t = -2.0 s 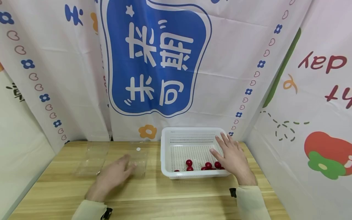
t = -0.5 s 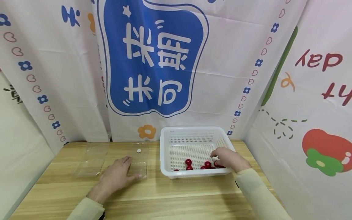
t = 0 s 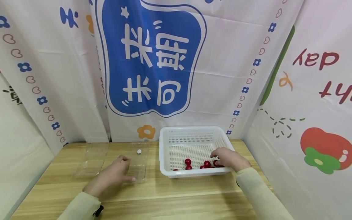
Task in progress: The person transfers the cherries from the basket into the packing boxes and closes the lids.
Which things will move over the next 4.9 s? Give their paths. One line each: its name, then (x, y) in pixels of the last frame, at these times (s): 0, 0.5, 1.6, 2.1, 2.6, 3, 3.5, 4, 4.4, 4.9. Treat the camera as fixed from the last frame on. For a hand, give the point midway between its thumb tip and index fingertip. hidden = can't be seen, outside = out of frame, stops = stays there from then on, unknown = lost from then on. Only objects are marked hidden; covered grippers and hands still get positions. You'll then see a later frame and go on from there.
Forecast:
red cherry: (216, 163) (216, 163) (216, 162) (214, 159) (206, 154) (196, 151) (183, 151) (172, 149) (164, 152) (153, 158)
right hand: (208, 161) (208, 163) (208, 164) (207, 163) (198, 155) (189, 152) (176, 152) (165, 151) (156, 153) (146, 158)

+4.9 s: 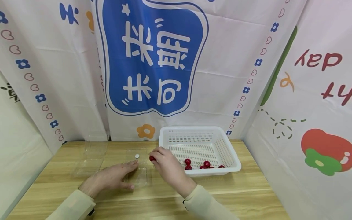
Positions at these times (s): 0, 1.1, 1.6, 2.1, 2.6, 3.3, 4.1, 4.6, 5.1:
red cherry: (153, 158) (149, 159) (147, 160) (142, 169) (141, 173) stops
right hand: (146, 158) (144, 159) (142, 160) (140, 169) (139, 171) (136, 169) (152, 155) (167, 153) (180, 153)

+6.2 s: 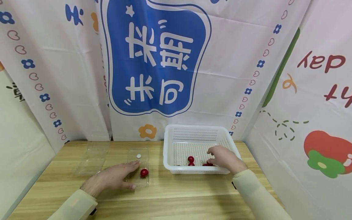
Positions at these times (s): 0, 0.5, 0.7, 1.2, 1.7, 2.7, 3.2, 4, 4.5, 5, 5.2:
red cherry: (210, 163) (210, 163) (210, 163) (209, 158) (208, 156) (197, 151) (189, 153) (179, 154) (173, 154) (166, 157) (163, 157)
right hand: (202, 158) (204, 160) (204, 161) (203, 162) (201, 158) (190, 154) (182, 154) (172, 155) (166, 156) (158, 158) (156, 159)

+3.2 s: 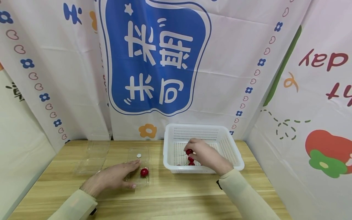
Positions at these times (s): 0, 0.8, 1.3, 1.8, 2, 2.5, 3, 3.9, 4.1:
red cherry: (189, 152) (179, 153) (173, 154) (166, 156) (163, 156) (153, 163) (146, 171) (143, 180) (143, 179)
right hand: (182, 154) (172, 155) (166, 156) (158, 158) (156, 158) (146, 164) (139, 174) (137, 182) (137, 178)

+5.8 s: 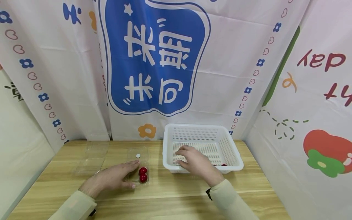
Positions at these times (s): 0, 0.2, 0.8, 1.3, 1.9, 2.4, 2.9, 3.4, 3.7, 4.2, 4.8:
red cherry: (224, 165) (224, 165) hidden hidden hidden hidden hidden (218, 162) (217, 160) (215, 155) (205, 149)
right hand: (171, 157) (175, 156) (190, 155) (198, 158) (207, 161) (211, 165) (215, 166) (215, 166) (216, 165) (210, 160) (197, 153)

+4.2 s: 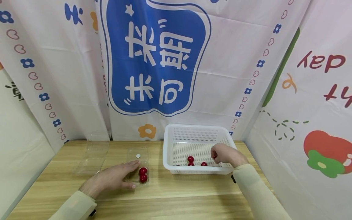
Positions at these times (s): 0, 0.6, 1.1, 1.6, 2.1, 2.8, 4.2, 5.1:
red cherry: (215, 155) (205, 150) (195, 148) (186, 149) (177, 150) (167, 153) (144, 167) (135, 174)
right hand: (210, 161) (197, 153) (187, 151) (178, 150) (170, 152) (160, 154) (137, 167) (132, 171)

